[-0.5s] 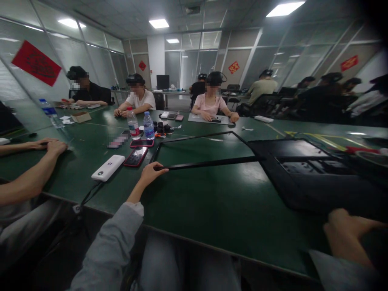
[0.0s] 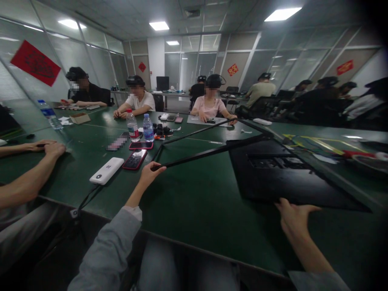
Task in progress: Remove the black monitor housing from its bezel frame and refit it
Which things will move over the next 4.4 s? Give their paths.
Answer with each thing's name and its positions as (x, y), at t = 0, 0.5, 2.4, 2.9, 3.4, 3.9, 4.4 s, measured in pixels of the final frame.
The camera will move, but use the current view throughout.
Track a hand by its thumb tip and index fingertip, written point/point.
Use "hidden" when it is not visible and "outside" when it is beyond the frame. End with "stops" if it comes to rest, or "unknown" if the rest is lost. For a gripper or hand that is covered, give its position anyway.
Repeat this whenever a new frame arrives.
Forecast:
black monitor bezel frame: (212, 141) (211, 144) (198, 159) (199, 157) (197, 157) (193, 155) (192, 156)
black monitor housing: hidden (201, 159) (197, 159) (199, 157) (197, 157) (193, 156) (192, 157)

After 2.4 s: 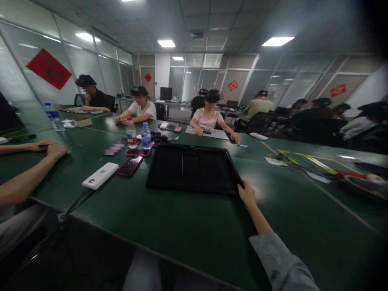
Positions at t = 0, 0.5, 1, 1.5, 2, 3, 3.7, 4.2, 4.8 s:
right hand: (239, 183)/(238, 177) (237, 183)/(239, 177) (234, 182)/(236, 176) (230, 183)/(231, 176) stops

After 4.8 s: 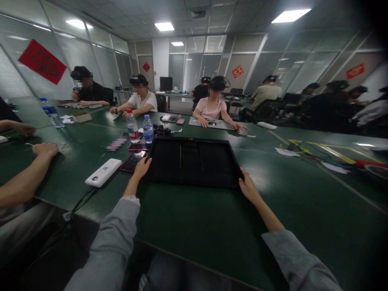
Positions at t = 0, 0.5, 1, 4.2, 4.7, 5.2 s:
black monitor bezel frame: (193, 162) (193, 161) (193, 161) hidden (262, 163) (206, 154)
black monitor housing: (193, 162) (193, 162) (193, 162) (324, 189) stops
left hand: (151, 158)/(150, 159) (151, 158)/(150, 159) (151, 159)/(148, 157) (149, 166)/(151, 167) (141, 166)/(144, 164) (144, 160)/(148, 160)

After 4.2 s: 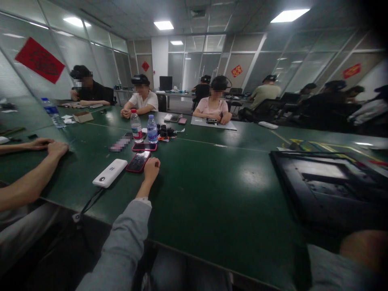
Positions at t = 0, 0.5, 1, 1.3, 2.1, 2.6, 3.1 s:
black monitor bezel frame: hidden (271, 163) (214, 154) (204, 153) (201, 163) (200, 166) (202, 162)
left hand: (155, 166)/(159, 168) (148, 166)/(151, 165) (151, 161)/(155, 161) (150, 164)/(154, 164) (152, 162)/(154, 162) (152, 163)/(155, 164) (160, 164)/(163, 165)

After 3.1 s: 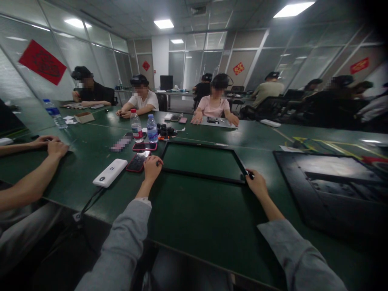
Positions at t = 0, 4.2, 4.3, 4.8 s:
black monitor housing: (338, 188) (206, 160) (205, 161) (201, 156)
left hand: (159, 164)/(162, 164) (173, 172)/(170, 167) (172, 169)/(167, 161) (159, 161)/(155, 155)
right hand: (247, 175)/(245, 169) (253, 180)/(256, 169) (251, 181)/(255, 172) (244, 169)/(245, 163)

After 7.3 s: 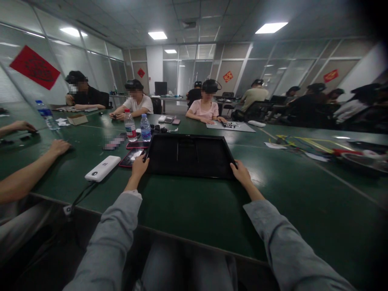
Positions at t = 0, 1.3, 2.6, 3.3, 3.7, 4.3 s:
black monitor bezel frame: (189, 155) (188, 154) (189, 154) (189, 155) (198, 164) (202, 164)
black monitor housing: (189, 156) (188, 155) (189, 155) (189, 156) (198, 164) (202, 164)
left hand: (148, 158)/(146, 154) (148, 158)/(146, 155) (158, 160)/(161, 156) (149, 158)/(146, 152) (156, 159)/(153, 154) (157, 162)/(154, 155)
right hand: (231, 164)/(232, 161) (232, 162)/(234, 159) (218, 165)/(214, 159) (231, 165)/(233, 160) (242, 174)/(246, 166) (245, 167)/(249, 161)

